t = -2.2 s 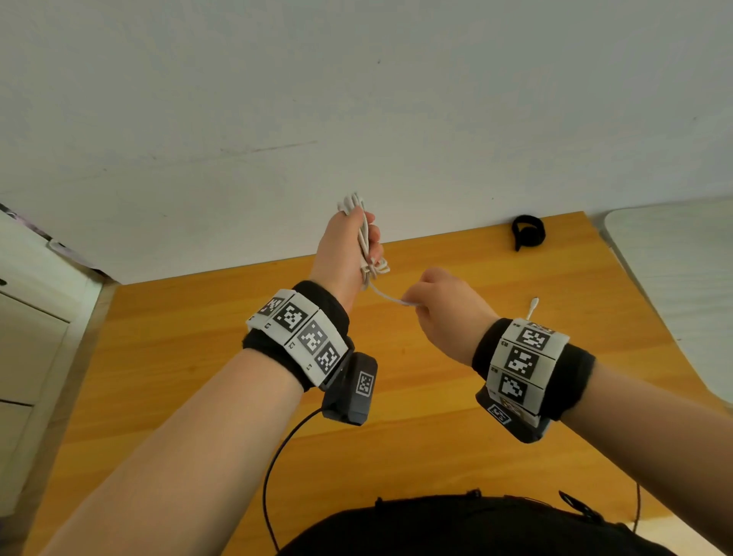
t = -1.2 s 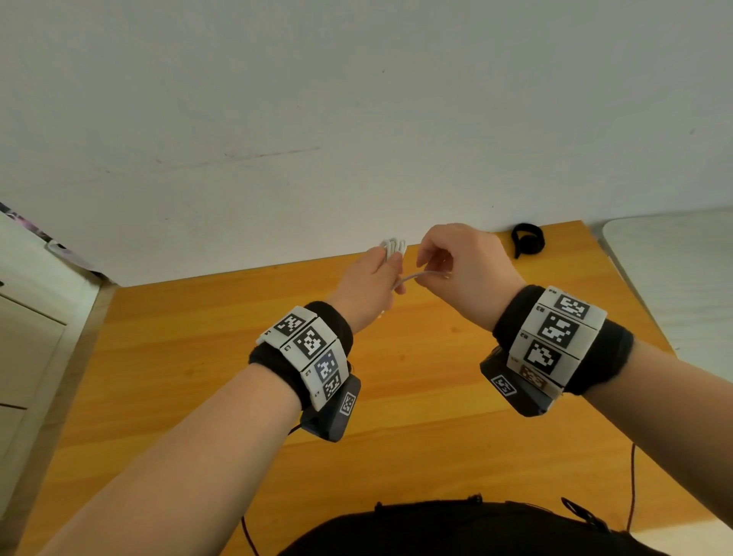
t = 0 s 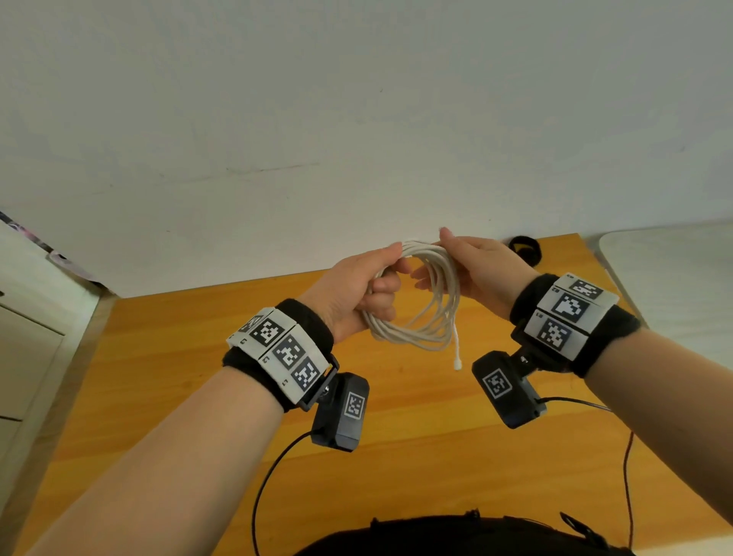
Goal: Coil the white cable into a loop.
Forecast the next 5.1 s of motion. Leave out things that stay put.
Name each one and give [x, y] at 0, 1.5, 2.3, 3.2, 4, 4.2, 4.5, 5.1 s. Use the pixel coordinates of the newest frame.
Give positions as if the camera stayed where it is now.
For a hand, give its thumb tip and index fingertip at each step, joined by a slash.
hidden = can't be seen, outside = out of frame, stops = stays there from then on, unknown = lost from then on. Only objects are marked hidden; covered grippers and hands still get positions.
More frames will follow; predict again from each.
white cable: [415, 296] [430, 252] [426, 249] [411, 272] [403, 325] [413, 321] [418, 301] [415, 305]
left hand: [398, 243]/[406, 271] [389, 238]/[401, 268] [380, 231]/[396, 255] [378, 222]/[379, 213] [400, 225]/[398, 271] [414, 245]/[412, 275] [409, 260]/[418, 255] [400, 256]/[402, 264]
right hand: [438, 233]/[416, 258] [447, 220]/[453, 220] [447, 219]/[450, 216] [423, 261]/[420, 261] [390, 289]/[391, 269] [398, 274]/[405, 267] [417, 261]/[426, 253] [434, 248]/[421, 244]

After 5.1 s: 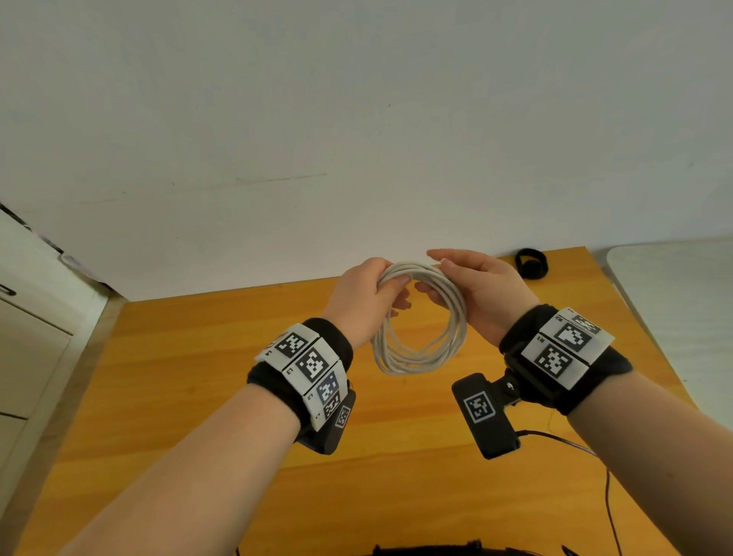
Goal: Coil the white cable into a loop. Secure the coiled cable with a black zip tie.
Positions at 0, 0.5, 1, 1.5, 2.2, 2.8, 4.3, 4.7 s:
white cable: [419, 318] [411, 325] [396, 339] [435, 355] [513, 301] [511, 296] [375, 333] [413, 330]
black hook-and-loop cable tie: [531, 264] [531, 264] [531, 264] [531, 264] [531, 264] [526, 277] [455, 314] [449, 322]
left hand: [406, 269]/[408, 276] [396, 261]/[410, 295] [392, 281]/[385, 314] [428, 290]/[438, 341] [502, 251]/[503, 286] [488, 253]/[499, 281] [386, 287]/[383, 313] [430, 293]/[419, 312]
right hand: [440, 261]/[427, 257] [412, 274]/[416, 271] [407, 270]/[399, 313] [446, 276]/[456, 322] [535, 242]/[515, 264] [537, 288]/[531, 274] [447, 294]/[444, 280] [439, 316]/[433, 304]

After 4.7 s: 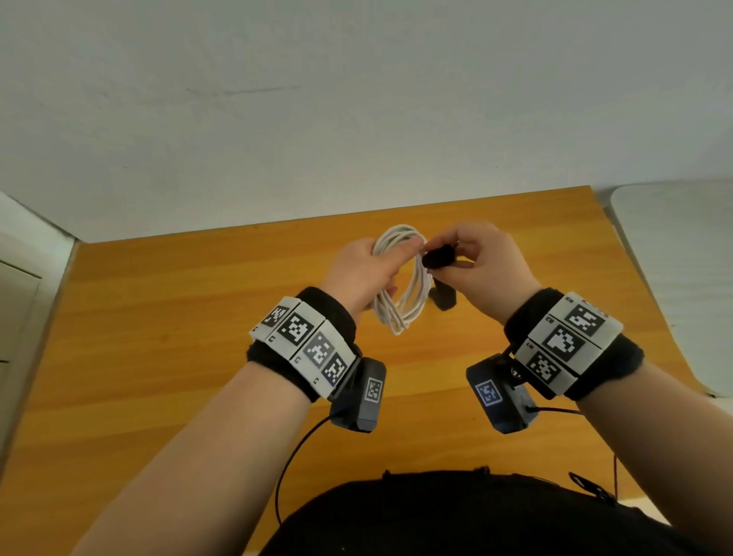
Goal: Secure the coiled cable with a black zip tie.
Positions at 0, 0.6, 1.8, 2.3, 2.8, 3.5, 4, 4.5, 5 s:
white cable: [401, 279] [403, 275] [408, 297] [425, 310] [411, 301] [410, 296] [405, 293] [398, 283] [389, 287]
black hook-and-loop cable tie: [441, 269] [435, 265] [432, 275] [468, 342] [453, 309] [424, 277] [414, 276] [413, 266] [413, 262]
left hand: [422, 236]/[408, 258] [409, 248]/[403, 257] [397, 230]/[405, 260] [417, 244]/[421, 273] [406, 244]/[417, 251] [416, 248]/[422, 253] [404, 243]/[410, 249] [404, 239]/[400, 257] [391, 235]/[391, 231]
right hand: [431, 263]/[425, 250] [442, 267]/[438, 250] [416, 279]/[425, 260] [410, 266]/[426, 249] [419, 258]/[419, 243] [434, 239]/[439, 272] [435, 255]/[430, 266] [421, 283]/[429, 294] [424, 267]/[429, 278]

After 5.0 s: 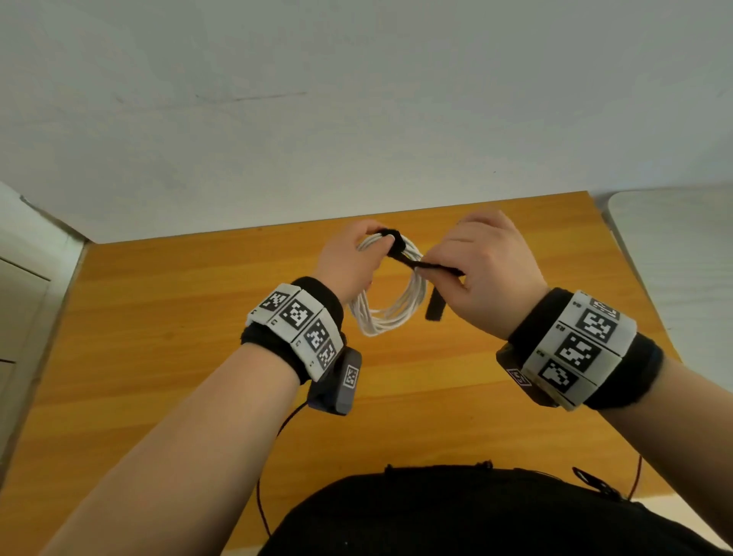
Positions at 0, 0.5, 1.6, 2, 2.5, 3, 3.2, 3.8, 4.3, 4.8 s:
white cable: [388, 284] [392, 277] [421, 287] [407, 268] [407, 267] [391, 274] [388, 277] [420, 286] [432, 282] [411, 272]
black hook-and-loop cable tie: [411, 260] [410, 252] [440, 253] [406, 222] [410, 234] [411, 249] [407, 248] [441, 249] [448, 251] [415, 236]
left hand: [390, 233]/[390, 230] [398, 232]/[399, 234] [444, 258]/[433, 250] [415, 222]/[401, 227] [404, 217]/[393, 226] [394, 230]/[389, 218] [388, 238]/[390, 229] [446, 272]/[432, 254] [449, 268]/[457, 225] [418, 229]/[411, 208]
right hand: [421, 262]/[425, 273] [426, 261]/[429, 272] [430, 232]/[434, 217] [417, 269]/[417, 248] [407, 263]/[420, 267] [422, 258]/[420, 237] [429, 235]/[427, 246] [434, 227]/[432, 230] [442, 226]/[448, 217] [424, 266]/[423, 248]

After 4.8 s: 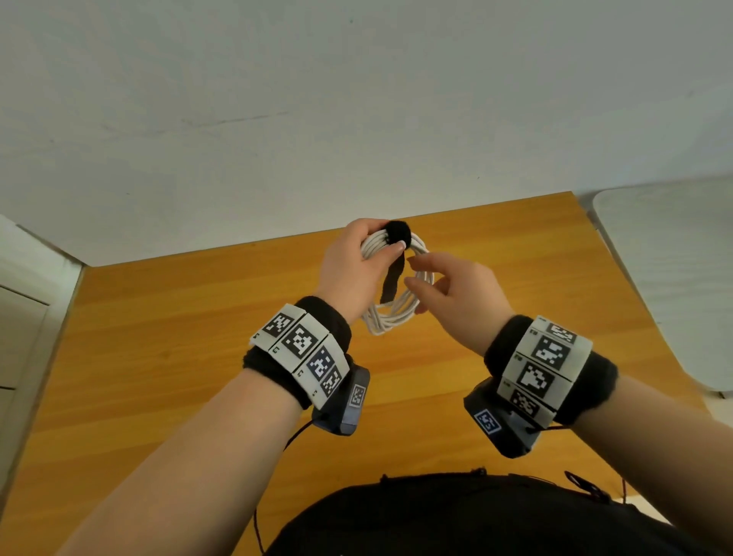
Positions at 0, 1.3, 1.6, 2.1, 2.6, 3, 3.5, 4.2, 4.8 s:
white cable: [396, 281] [396, 291] [403, 296] [416, 288] [404, 283] [394, 290] [396, 285] [395, 303] [386, 296]
black hook-and-loop cable tie: [397, 245] [419, 252] [432, 252] [436, 254] [411, 238] [395, 247] [419, 248] [427, 254] [408, 251]
left hand: [399, 238]/[393, 219] [407, 249]/[421, 241] [433, 271]/[423, 256] [435, 260]/[430, 228] [415, 236]/[396, 238] [392, 232]/[382, 232] [405, 247]/[408, 234] [431, 272]/[418, 253] [407, 252]/[381, 213]
right hand: [408, 274]/[407, 256] [425, 232]/[424, 232] [416, 233]/[423, 230] [438, 215]/[451, 233] [406, 281]/[421, 249] [410, 295]/[406, 299] [430, 232]/[420, 228] [417, 244]/[408, 233] [399, 247]/[390, 241]

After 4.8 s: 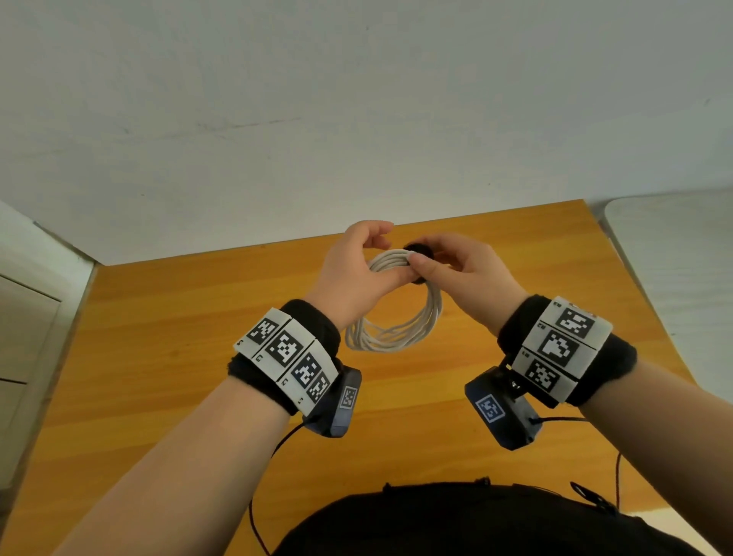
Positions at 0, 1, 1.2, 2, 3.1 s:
white cable: [396, 302] [402, 287] [404, 278] [361, 269] [357, 276]
black hook-and-loop cable tie: [419, 257] [400, 237] [409, 233] [361, 238] [355, 247]
left hand: [418, 258]/[393, 219] [383, 242]/[384, 239] [372, 264]/[375, 262] [342, 277]/[330, 261] [340, 277]/[328, 279]
right hand: [410, 253]/[402, 247] [421, 257]/[407, 249] [421, 257]/[420, 246] [379, 272]/[380, 254] [371, 273]/[381, 271]

